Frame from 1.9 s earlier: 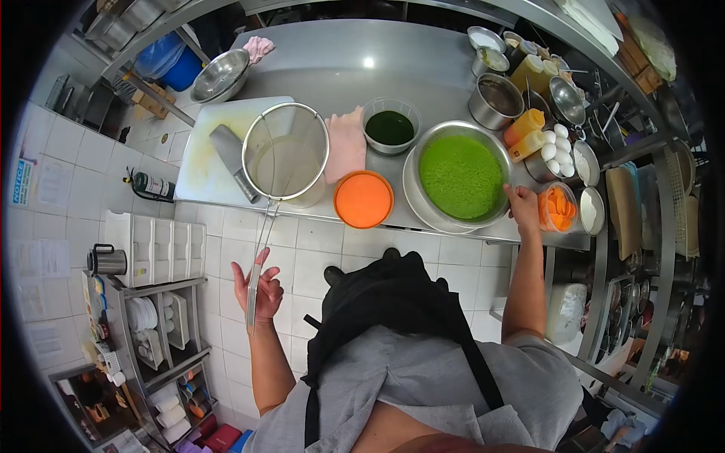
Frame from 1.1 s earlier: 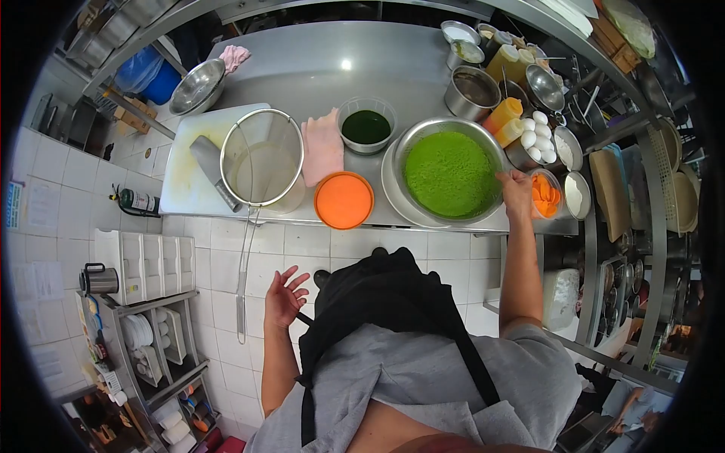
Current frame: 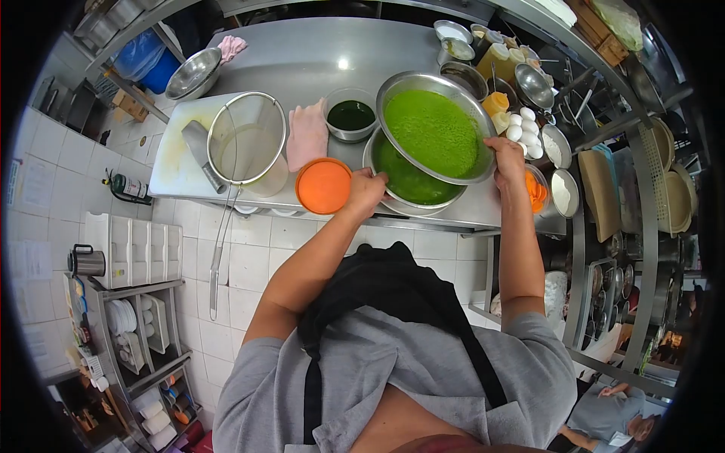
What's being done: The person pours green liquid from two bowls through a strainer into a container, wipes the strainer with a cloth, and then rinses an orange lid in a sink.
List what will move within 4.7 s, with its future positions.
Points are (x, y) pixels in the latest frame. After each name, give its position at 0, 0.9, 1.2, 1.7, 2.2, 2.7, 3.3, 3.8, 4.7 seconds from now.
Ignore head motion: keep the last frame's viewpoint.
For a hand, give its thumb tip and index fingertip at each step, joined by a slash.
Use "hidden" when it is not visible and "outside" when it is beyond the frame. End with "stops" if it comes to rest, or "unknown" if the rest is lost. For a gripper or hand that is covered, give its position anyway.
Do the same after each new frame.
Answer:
shallow steel bowl of green puree: (436, 128) (431, 124) (432, 127) (443, 133) (447, 134) (448, 135) (438, 157) (424, 158) (402, 164)
deep steel bowl of green liquid: (412, 173) (408, 179) (406, 180) (409, 176) (409, 175) (368, 164) (333, 183) (332, 181) (366, 166)
left hand: (387, 174)/(387, 178) (376, 183)/(377, 187) (374, 185)/(376, 187) (381, 183)/(380, 187) (382, 180)/(382, 183) (328, 189)/(333, 185) (289, 217)/(294, 215) (291, 207)/(296, 206) (329, 195)/(337, 192)
right hand: (488, 138)/(487, 141) (487, 132)/(484, 134) (484, 138)/(481, 138) (491, 143)/(488, 145) (494, 147)/(491, 148) (494, 146)/(490, 147) (481, 161)/(482, 167) (466, 159)/(472, 171) (407, 204)/(385, 210)

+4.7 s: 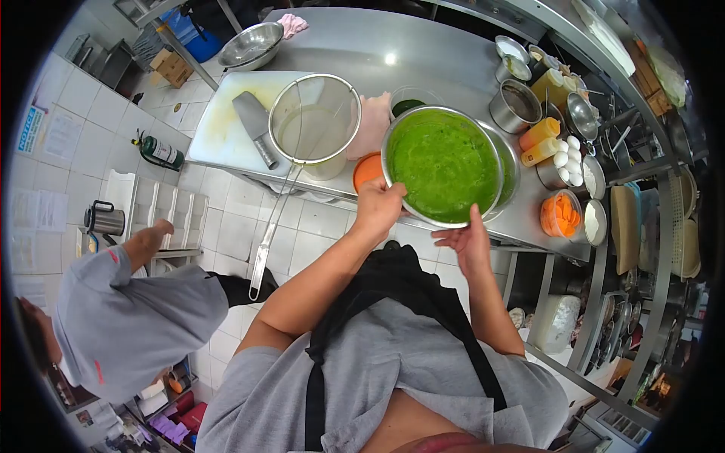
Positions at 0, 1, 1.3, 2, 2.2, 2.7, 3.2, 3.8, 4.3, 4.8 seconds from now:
deep steel bowl of green liquid: (442, 165) (454, 121) (415, 95) (361, 74) (354, 74) (347, 77) (342, 78) (345, 76) (350, 74) (351, 74)
left hand: (404, 186)/(411, 184) (267, 205)/(280, 207) (257, 221)/(271, 215) (253, 210)/(271, 200) stops
right hand: (472, 207)/(448, 210) (508, 147)/(503, 151) (477, 107)/(473, 113) (415, 64)/(416, 72) (409, 62)/(408, 70) (399, 61)/(398, 69) (395, 61)/(392, 69) (397, 60)/(395, 67) (402, 58)/(400, 65) (403, 58)/(401, 65)

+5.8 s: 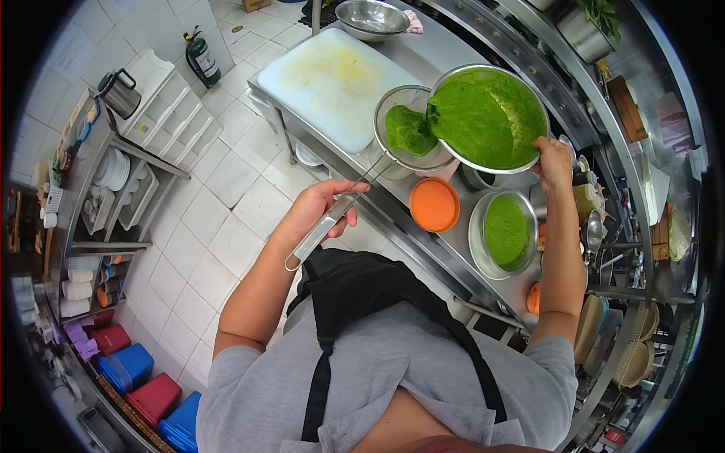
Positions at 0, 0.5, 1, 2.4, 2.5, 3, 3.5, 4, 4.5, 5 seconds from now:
left hand: (347, 183)/(367, 188) (345, 178)/(368, 192) (344, 181)/(366, 198) (286, 221)/(297, 230) (279, 235)/(286, 243) (265, 274)/(265, 281) (264, 266)/(265, 275) (264, 270)/(266, 279) stops

